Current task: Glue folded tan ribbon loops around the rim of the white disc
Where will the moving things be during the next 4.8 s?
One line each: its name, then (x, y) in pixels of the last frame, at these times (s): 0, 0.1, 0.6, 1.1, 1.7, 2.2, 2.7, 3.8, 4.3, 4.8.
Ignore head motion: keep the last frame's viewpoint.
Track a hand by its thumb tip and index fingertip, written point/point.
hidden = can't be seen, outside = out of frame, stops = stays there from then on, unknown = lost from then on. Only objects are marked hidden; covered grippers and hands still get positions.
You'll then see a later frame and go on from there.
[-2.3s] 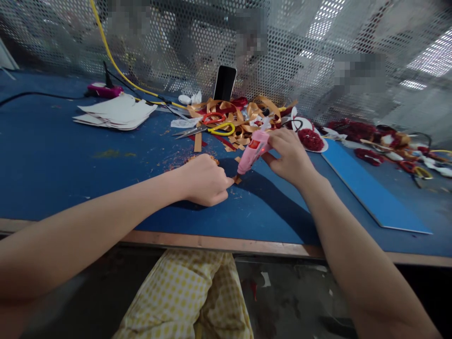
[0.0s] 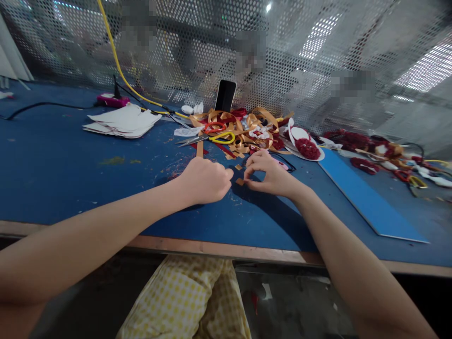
small tan ribbon piece: (241, 182) (241, 180) (239, 168) (239, 167) (239, 165) (238, 167) (245, 163) (246, 164) stops
left hand: (225, 178)/(219, 182) (222, 173)/(220, 178) (238, 170)/(239, 179) (239, 167)/(238, 175) (235, 165)/(234, 174) (236, 169)/(234, 176) (250, 171)/(246, 166) (246, 167)/(244, 165) (241, 170)/(242, 169) (238, 168)/(241, 169)
right hand: (244, 182)/(247, 184) (245, 179)/(247, 181) (247, 166)/(247, 169) (244, 171)/(244, 173) (242, 166)/(240, 166) (241, 167)/(239, 168) (248, 164)/(248, 166) (247, 167)/(251, 171) (245, 168)/(247, 171) (242, 168)/(246, 169)

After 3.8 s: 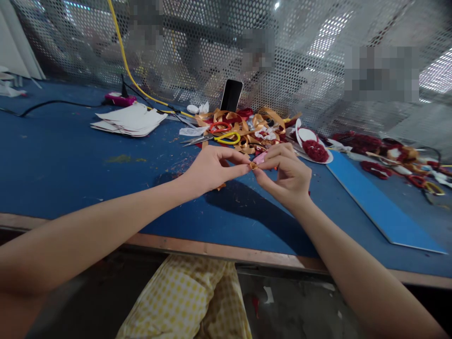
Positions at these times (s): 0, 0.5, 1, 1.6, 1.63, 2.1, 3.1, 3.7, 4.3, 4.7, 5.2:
left hand: (252, 168)/(250, 166) (246, 171)/(248, 170) (243, 169)/(247, 170) (240, 169)/(245, 170) (240, 169)/(245, 170) (242, 169)/(244, 171) (248, 168)/(245, 173) (254, 169)/(248, 171) (252, 171)/(245, 177) (246, 166)/(243, 170) (249, 162)/(244, 168)
right hand: (253, 169)/(257, 172) (251, 170)/(253, 172) (248, 170)/(252, 170) (250, 168)/(250, 171) (250, 168)/(250, 170) (248, 169)/(248, 170) (248, 169)/(249, 170) (250, 172)/(252, 165) (250, 171)/(249, 170) (258, 167)/(250, 164) (266, 162)/(254, 159)

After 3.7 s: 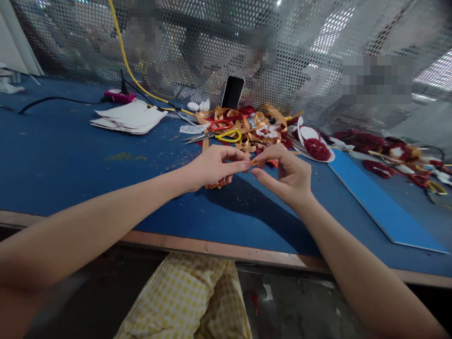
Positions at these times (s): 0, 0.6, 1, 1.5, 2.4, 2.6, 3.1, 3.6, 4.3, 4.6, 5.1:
left hand: (255, 167)/(249, 169) (253, 169)/(246, 176) (247, 164)/(244, 168) (251, 160)/(246, 167) (257, 161)/(245, 165) (259, 163)/(247, 166) (252, 159)/(241, 163) (253, 158)/(244, 165) (253, 168)/(240, 171) (256, 162)/(247, 164) (253, 164)/(252, 163)
right hand: (252, 170)/(254, 163) (252, 169)/(250, 168) (260, 165)/(252, 162) (268, 160)/(256, 157) (251, 173)/(252, 176) (246, 168)/(249, 176) (287, 142)/(276, 148) (259, 155)/(255, 163) (251, 169)/(253, 168) (257, 163)/(258, 166) (259, 163)/(258, 164)

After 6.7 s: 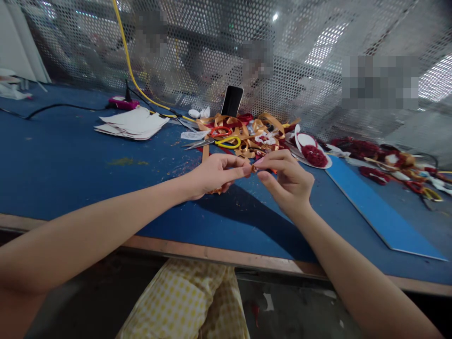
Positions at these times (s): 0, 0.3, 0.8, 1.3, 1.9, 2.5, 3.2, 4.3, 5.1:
pink hot glue gun: (263, 163) (263, 163) (263, 163) (263, 163) (263, 163) (263, 163) (263, 163) (263, 163) (271, 157)
small tan ribbon piece: (254, 169) (252, 169) (253, 177) (254, 174) (254, 169) (254, 168) (255, 170) (235, 190) (243, 172)
left hand: (263, 169)/(248, 177) (248, 170)/(245, 176) (256, 181)/(244, 184) (261, 179)/(249, 180) (257, 170)/(248, 175) (255, 168)/(248, 177) (255, 168)/(246, 178) (215, 165)/(213, 170) (223, 157)/(223, 160)
right hand: (256, 173)/(255, 168) (259, 171)/(260, 169) (247, 184)/(247, 171) (254, 176)/(256, 178) (260, 172)/(259, 169) (262, 170)/(257, 167) (259, 170)/(256, 169) (235, 192)/(239, 197) (272, 166)/(280, 160)

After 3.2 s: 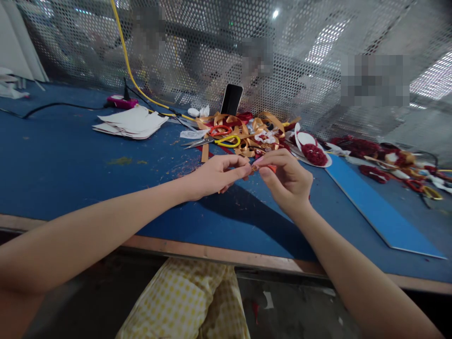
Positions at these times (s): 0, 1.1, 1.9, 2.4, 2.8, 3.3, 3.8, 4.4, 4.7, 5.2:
pink hot glue gun: (264, 164) (264, 164) (270, 156) (266, 150) (255, 158) (248, 159) stops
small tan ribbon piece: (254, 169) (235, 189) (243, 171) (243, 171) hidden hidden hidden hidden hidden hidden
left hand: (254, 167)/(246, 177) (214, 164)/(212, 169) (223, 156)/(223, 159) (217, 168)/(214, 172) (218, 188)/(219, 192) stops
right hand: (259, 169)/(256, 168) (235, 191)/(239, 196) (272, 165)/(280, 159) (269, 163)/(272, 155) (257, 170)/(267, 167) (254, 171)/(256, 164) (255, 172)/(257, 167) (257, 170)/(256, 166) (257, 170)/(256, 166) (258, 167)/(255, 161)

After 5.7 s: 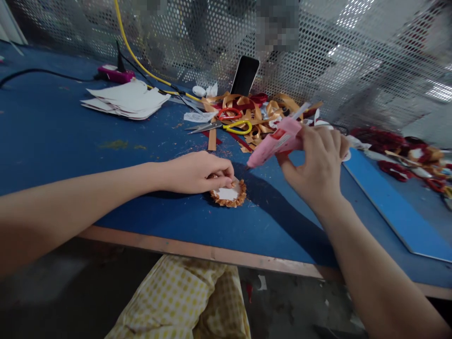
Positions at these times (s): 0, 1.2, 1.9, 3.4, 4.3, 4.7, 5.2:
pink hot glue gun: (277, 142) hidden (289, 149) stops
white disc with tan ribbon rim: (228, 191) (227, 189) (228, 187) (233, 184) (230, 158) stops
left hand: (230, 183)/(228, 185) (234, 173)/(235, 165) (229, 188)/(227, 172) (234, 185)/(240, 162) (236, 157)/(227, 142) (240, 159)/(228, 142) (236, 158)/(226, 142)
right hand: (281, 152)/(286, 133) (252, 169)/(248, 170) (244, 176)/(242, 177) (300, 129)/(297, 147) (321, 125)/(311, 155) (253, 165)/(249, 164) (291, 136)/(287, 160)

